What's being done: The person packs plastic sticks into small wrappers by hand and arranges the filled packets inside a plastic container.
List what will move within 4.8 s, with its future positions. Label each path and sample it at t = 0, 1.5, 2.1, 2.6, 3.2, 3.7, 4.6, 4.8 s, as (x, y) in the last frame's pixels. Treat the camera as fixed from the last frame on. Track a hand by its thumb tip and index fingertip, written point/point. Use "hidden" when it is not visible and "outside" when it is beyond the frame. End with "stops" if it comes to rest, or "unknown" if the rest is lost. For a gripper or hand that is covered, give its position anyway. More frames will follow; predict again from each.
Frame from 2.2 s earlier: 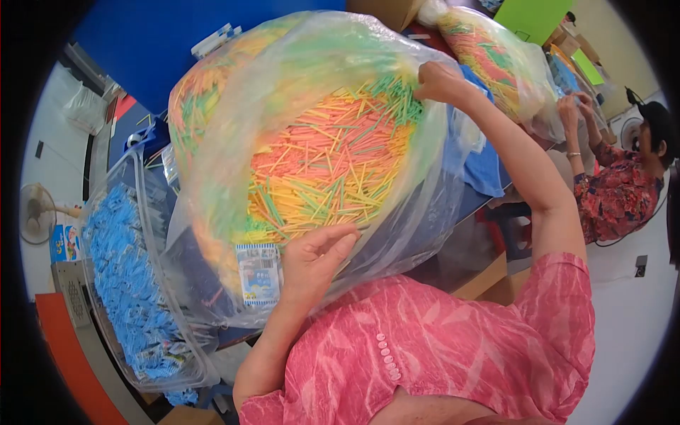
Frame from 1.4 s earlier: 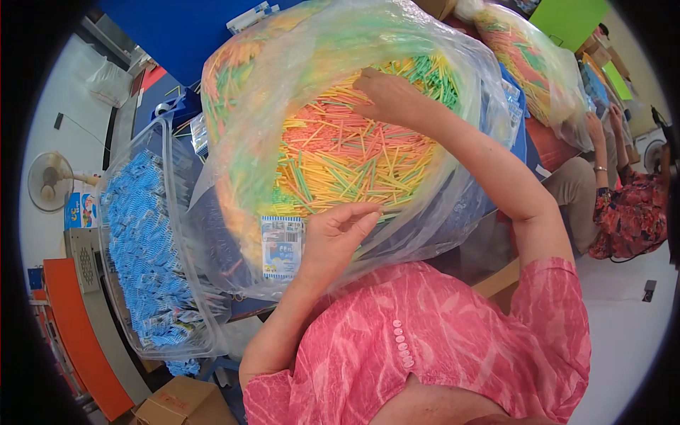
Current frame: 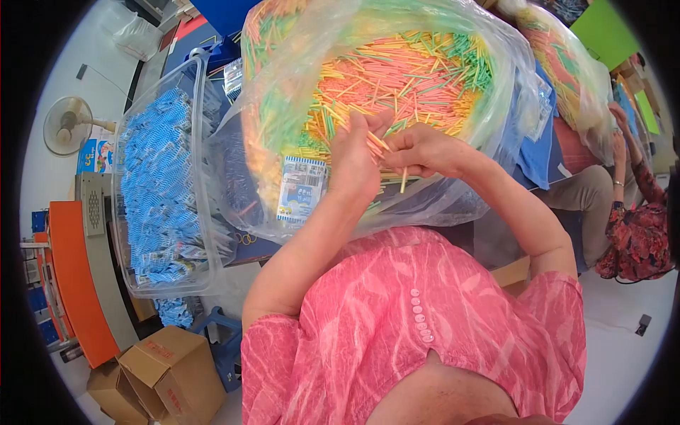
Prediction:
blue-striped clear wrapper: (302, 189) (302, 189) (302, 189) (302, 189) (304, 188) (300, 193) (362, 174) (367, 185)
bunch of pink and yellow sticks: (374, 146) (392, 172) (387, 151) (389, 167) (392, 183) (391, 188) (402, 166) (390, 163)
left hand: (349, 108)/(376, 116) (390, 132)/(410, 133) (408, 159)/(412, 168) (409, 186)/(410, 186) (307, 196)/(271, 175) (284, 189)/(276, 187) (354, 183)/(358, 176) (364, 192)/(370, 183)
right hand: (387, 161)/(400, 168) (400, 201)/(372, 125) (395, 171)/(388, 122) (374, 164)/(372, 146) (376, 165)/(393, 169) (373, 171)/(391, 170) (370, 134)/(398, 139) (358, 140)/(392, 141)

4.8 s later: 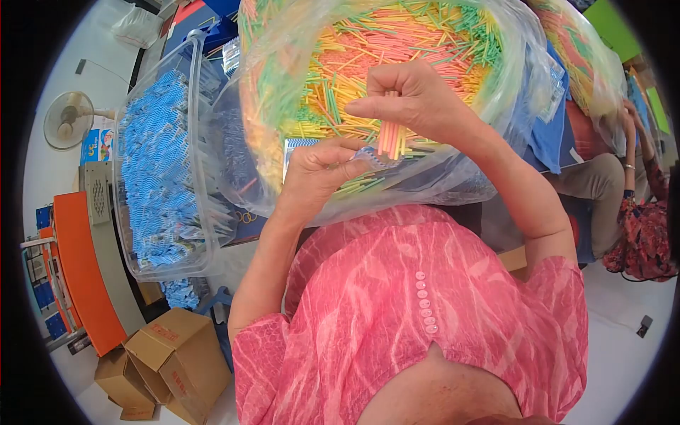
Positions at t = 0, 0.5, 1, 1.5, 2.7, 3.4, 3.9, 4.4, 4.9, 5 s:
blue-striped clear wrapper: (369, 159) (385, 131) (554, 104) (548, 103) stops
bunch of pink and yellow sticks: (392, 135) (509, 114) (553, 111) hidden hidden hidden hidden hidden hidden hidden
bunch of pink and yellow sticks: hidden hidden hidden hidden hidden hidden (327, 99) (319, 104) (363, 130) (376, 136)
left hand: (364, 167)/(371, 157) (378, 139)/(389, 140) (389, 138)/(388, 120) (391, 126)/(393, 114) (373, 66)/(396, 71) (364, 100)/(385, 102) (343, 90)/(359, 105) (339, 89)/(359, 98) (364, 103)/(389, 103) (382, 105)/(401, 101)
right hand: (356, 110)/(393, 112) (404, 124)/(410, 108) (560, 102)/(562, 96) (422, 42)/(424, 35) (377, 99)/(377, 103) (381, 110)/(376, 99) (385, 58)/(386, 57) (381, 47)/(386, 48) (385, 146)/(354, 85) (382, 160)/(343, 99)

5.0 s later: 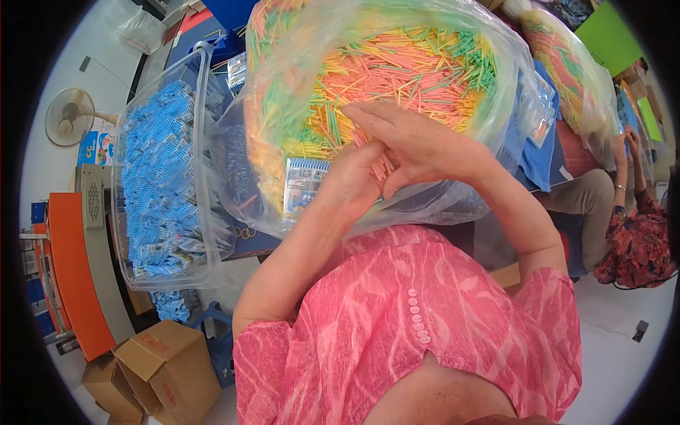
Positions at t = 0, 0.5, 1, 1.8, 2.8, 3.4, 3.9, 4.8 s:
blue-striped clear wrapper: (304, 185) (304, 185) (305, 187) (345, 185) (346, 173) (307, 188) (329, 198) (348, 185)
bunch of pink and yellow sticks: (377, 159) hidden hidden (382, 198) (412, 170) (371, 187) (374, 191) (390, 196)
left hand: (384, 129)/(401, 126) (414, 188)/(402, 179) (305, 195)/(276, 180) (332, 173)/(339, 170) (333, 174)/(336, 173) (277, 175)/(276, 166) (322, 180)/(330, 183) (339, 167)/(349, 168)
right hand: (382, 182)/(349, 123) (364, 175)/(380, 163) (389, 165)/(399, 167) (357, 184)/(375, 180) (390, 145)/(414, 149) (350, 173)/(373, 172) (349, 179)/(371, 176) (367, 181)/(388, 177)

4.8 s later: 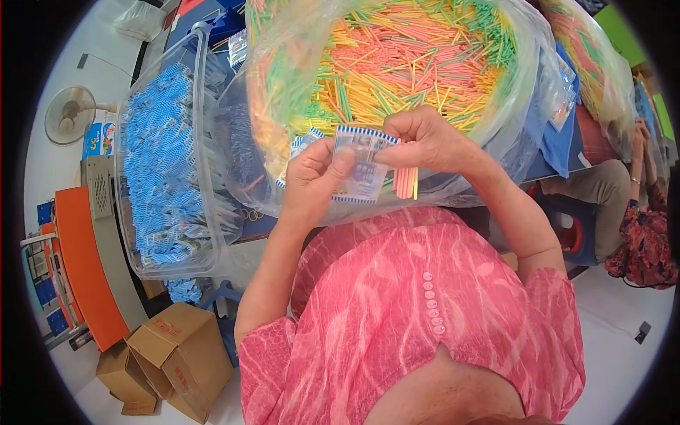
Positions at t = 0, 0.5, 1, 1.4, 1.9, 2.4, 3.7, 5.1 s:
blue-striped clear wrapper: (360, 165) (364, 149) (392, 164) (390, 166) (395, 160) (479, 130) (561, 114) (561, 114)
bunch of pink and yellow sticks: (406, 177) (417, 161) (418, 138) (414, 144) (407, 157) (486, 138) hidden hidden
bunch of green sticks: hidden hidden hidden hidden hidden hidden (486, 19) (337, 111)
left hand: (350, 146)/(361, 147) (350, 158)/(351, 147) (372, 170)/(378, 162) (380, 173)/(385, 167) (378, 160)/(385, 153) (432, 149)/(434, 141) (432, 125)/(436, 116) (364, 102)/(382, 117)
right hand: (381, 162)/(403, 157) (402, 140)/(422, 141) (392, 103)/(426, 114) (388, 111)/(422, 116) (383, 134)/(401, 128) (496, 138)/(497, 120) (503, 29)/(501, 28) (422, 169)/(418, 167)

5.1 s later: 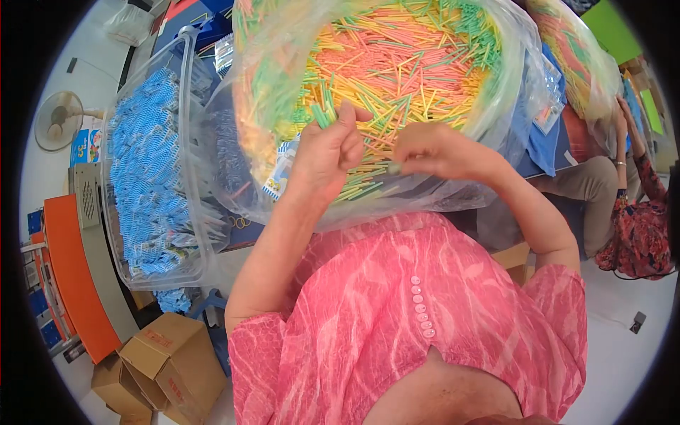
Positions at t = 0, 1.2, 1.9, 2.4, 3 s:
bunch of green sticks: (324, 115) (386, 163) (379, 148) (381, 157) (382, 167)
left hand: (351, 105)/(369, 121) (396, 124)/(404, 120) (414, 149)/(420, 161) (393, 127)/(402, 129) (409, 196)/(402, 169)
right hand: (409, 172)/(405, 170) (395, 179)/(359, 124) (411, 129)/(413, 130) (375, 181)/(359, 132) (352, 187)/(363, 165)

